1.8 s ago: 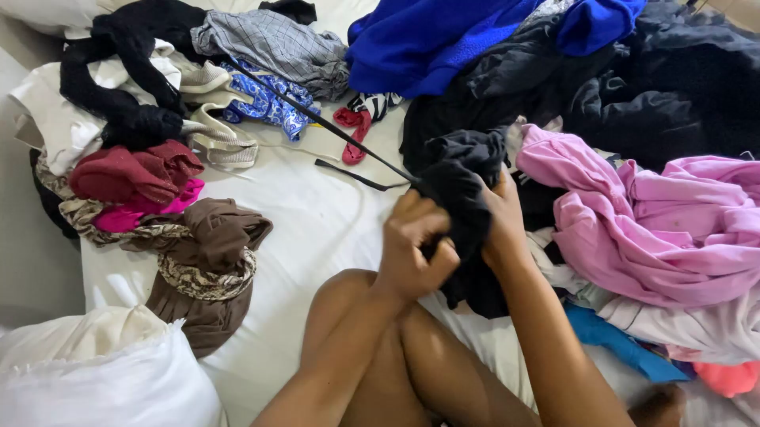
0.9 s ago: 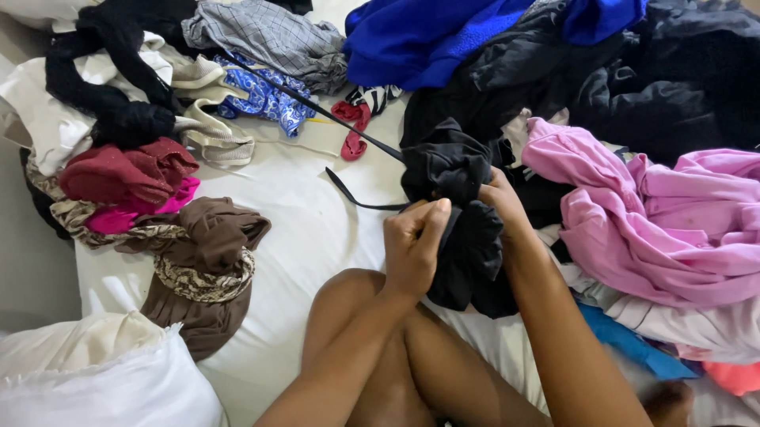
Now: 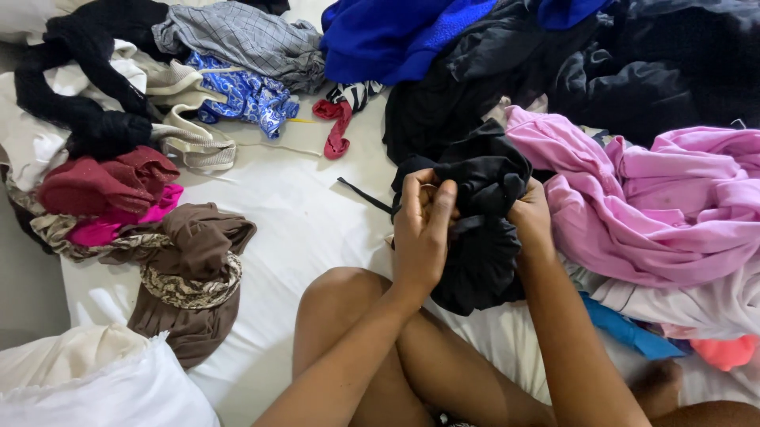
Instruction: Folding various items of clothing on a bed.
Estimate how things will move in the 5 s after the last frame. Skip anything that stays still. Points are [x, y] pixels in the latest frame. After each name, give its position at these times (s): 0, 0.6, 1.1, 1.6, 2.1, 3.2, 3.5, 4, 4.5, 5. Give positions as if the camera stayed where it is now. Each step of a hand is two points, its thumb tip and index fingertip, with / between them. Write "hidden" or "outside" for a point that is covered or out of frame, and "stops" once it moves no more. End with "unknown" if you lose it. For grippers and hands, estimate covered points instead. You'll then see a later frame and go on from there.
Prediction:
black garment with thin straps: [473, 196] [477, 198] [457, 201] [464, 191] [453, 179] [410, 182] [406, 176] [414, 170] [407, 168] [409, 176]
left hand: [451, 185]/[445, 178] [432, 192]/[435, 166] [342, 168]/[360, 157] [447, 192]/[442, 166] [426, 173]/[410, 176] [413, 150]/[327, 124] [369, 152]/[339, 140] [291, 157]/[292, 165] [264, 146]/[262, 140] [272, 110]/[292, 124]
right hand: [491, 190]/[491, 185] [497, 201]/[495, 175] [517, 169]/[494, 164] [512, 173]/[496, 160] [476, 191]/[489, 140] [449, 143]/[444, 137] [441, 117]/[431, 119] [494, 96]/[518, 87] [531, 79]/[540, 80] [514, 95]/[496, 108]

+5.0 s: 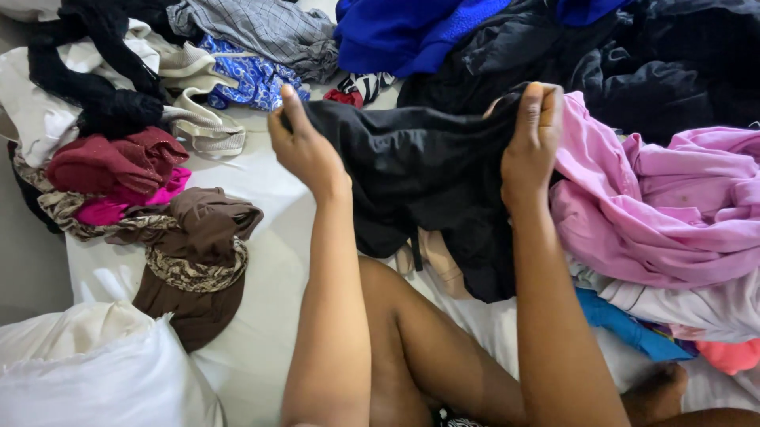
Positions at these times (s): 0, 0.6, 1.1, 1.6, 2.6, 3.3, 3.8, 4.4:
black garment with thin straps: [422, 166] [423, 169] [418, 166] [429, 158] [400, 146] [396, 141] [412, 141] [426, 129]
left hand: [284, 90]/[302, 106] [356, 109]/[339, 104] [330, 100]/[327, 121] [399, 105]/[383, 124] [354, 100]/[338, 108] [349, 93]/[336, 105] [392, 98]/[377, 123] [391, 131]/[406, 137]
right hand: [537, 86]/[517, 99] [502, 102]/[483, 110] [489, 118]/[498, 82] [486, 129]/[474, 95] [456, 113]/[457, 74] [419, 139]/[437, 112] [432, 122]/[447, 94] [432, 108]/[456, 110]

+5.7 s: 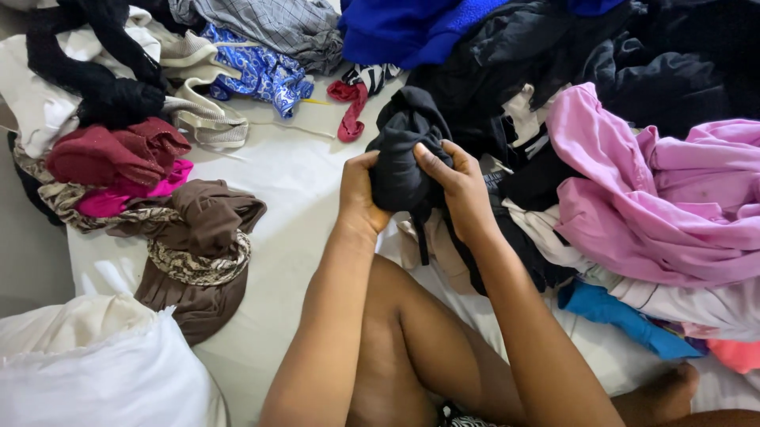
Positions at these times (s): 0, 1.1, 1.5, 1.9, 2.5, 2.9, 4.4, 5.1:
black garment with thin straps: [407, 152] [416, 162] [419, 161] [429, 165] [457, 170] [467, 183] [582, 206] [521, 212]
left hand: [385, 153]/[400, 148] [403, 144]/[410, 151] [409, 143]/[421, 149] [404, 137]/[421, 144] [461, 160]/[462, 148] [461, 145]/[459, 153] [561, 150]/[549, 160] [491, 169]/[484, 163]
right hand: [423, 148]/[416, 148] [431, 208]/[425, 157] [414, 220]/[429, 153] [433, 206]/[450, 158] [491, 170]/[471, 160] [497, 172]/[490, 153] [654, 168]/[633, 172] [548, 195]/[566, 173]

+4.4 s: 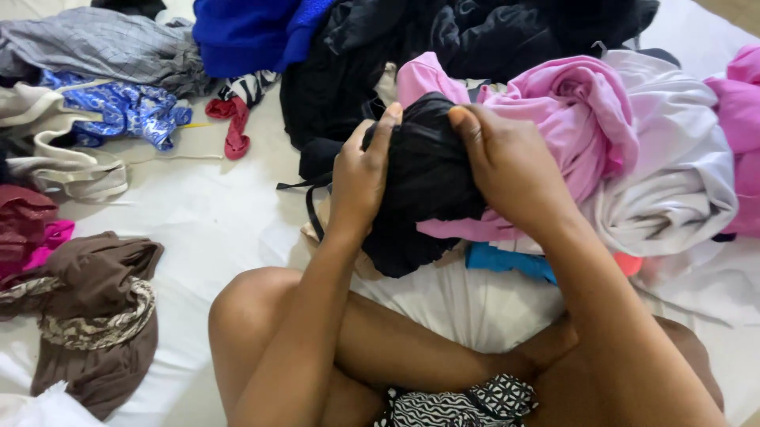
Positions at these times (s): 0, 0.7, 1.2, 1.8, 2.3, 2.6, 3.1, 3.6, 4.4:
black garment with thin straps: [425, 160] [383, 180] [386, 183] [396, 182] [397, 179] [396, 183] [398, 186] [392, 183] [355, 161]
light pink shirt: [552, 136] [552, 136] [552, 136] [552, 136] [552, 136] [552, 136] [552, 136] [552, 136] [496, 166]
plain white shirt: [667, 178] [667, 178] [667, 178] [667, 178] [667, 178] [667, 178] [667, 178] [667, 178] [614, 215]
black and beige garment: [386, 243] [386, 243] [386, 243] [386, 243] [386, 243] [386, 243] [386, 243] [386, 243] [330, 236]
left hand: [389, 113]/[396, 124] [348, 146]/[348, 141] [370, 140]/[346, 105] [409, 142]/[380, 119] [403, 139]/[380, 118] [403, 145]/[380, 121] [408, 148]/[383, 125] [396, 139]/[381, 143] [354, 116]/[331, 108]
right hand: [459, 111]/[456, 118] [389, 158]/[403, 133] [393, 161]/[407, 134] [430, 169]/[430, 139] [453, 243]/[440, 245] [483, 240]/[480, 241] [494, 233]/[456, 238] [466, 242]/[454, 246] [414, 223]/[398, 223]

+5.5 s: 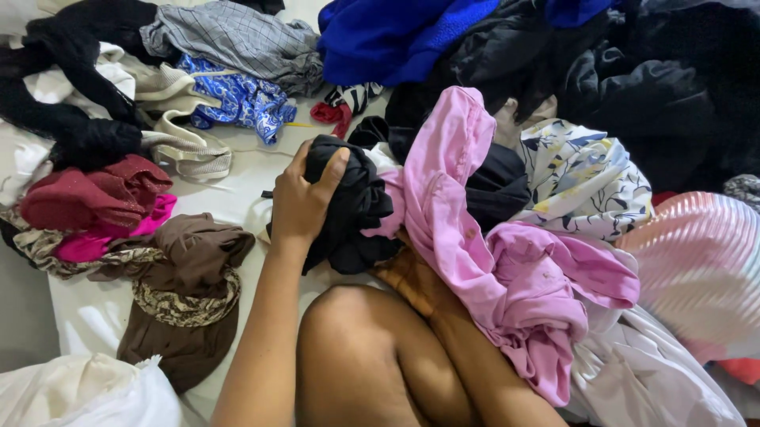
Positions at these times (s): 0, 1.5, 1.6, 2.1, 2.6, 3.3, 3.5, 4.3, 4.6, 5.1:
black garment with thin straps: [344, 192] [384, 208] [383, 207] [385, 212] [393, 209] [403, 206] [402, 205] [406, 213] stops
light pink shirt: [505, 261] [528, 258] [528, 258] [549, 270] [518, 276] [543, 295] [541, 297] [531, 287] [550, 298] [550, 298]
plain white shirt: [635, 374] outside stops
left hand: [345, 153]/[334, 149] [401, 168]/[383, 138] [403, 173]/[382, 139] [402, 171]/[342, 117] [407, 180]/[371, 139] [410, 164]/[376, 144] [423, 173]/[399, 145] [416, 172]/[378, 130] [400, 172]/[373, 124] [406, 177]/[377, 129]
right hand: [402, 222]/[385, 218] [430, 262]/[437, 218] [429, 261]/[438, 218] [443, 271]/[448, 224] [517, 186]/[488, 131] [495, 280]/[508, 258] [472, 269]/[489, 261] [453, 272]/[462, 258] [496, 258]/[513, 225] [579, 179]/[620, 163]

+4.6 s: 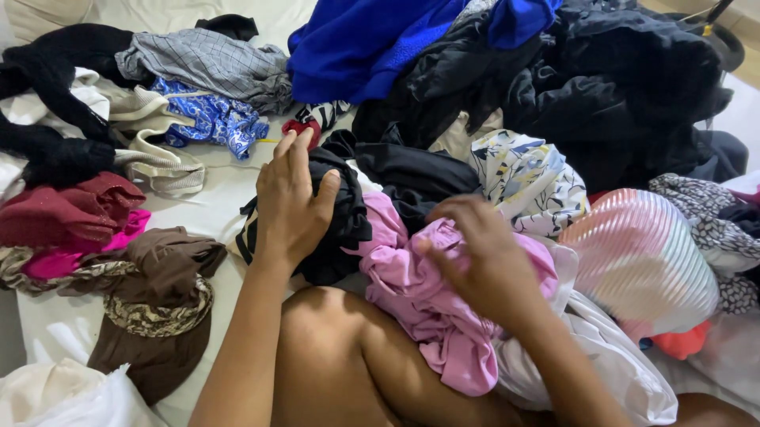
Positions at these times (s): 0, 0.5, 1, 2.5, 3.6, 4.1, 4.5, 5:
white floral-print garment: [528, 181] [520, 181] [508, 173] [400, 166] [428, 178] [424, 180] [427, 176] [380, 173]
left hand: [334, 172]/[308, 128] [342, 178]/[313, 132] [354, 183]/[303, 125] [296, 135]/[339, 132] [356, 169]/[347, 139] [358, 154]/[345, 102] [369, 163]/[345, 113] [296, 199]/[254, 149]
right hand: [416, 249]/[434, 219] [512, 179]/[551, 165] [500, 177]/[531, 162] [338, 214]/[339, 187] [365, 195]/[378, 136] [373, 193]/[390, 136] [374, 193]/[395, 138] [329, 184]/[361, 118]

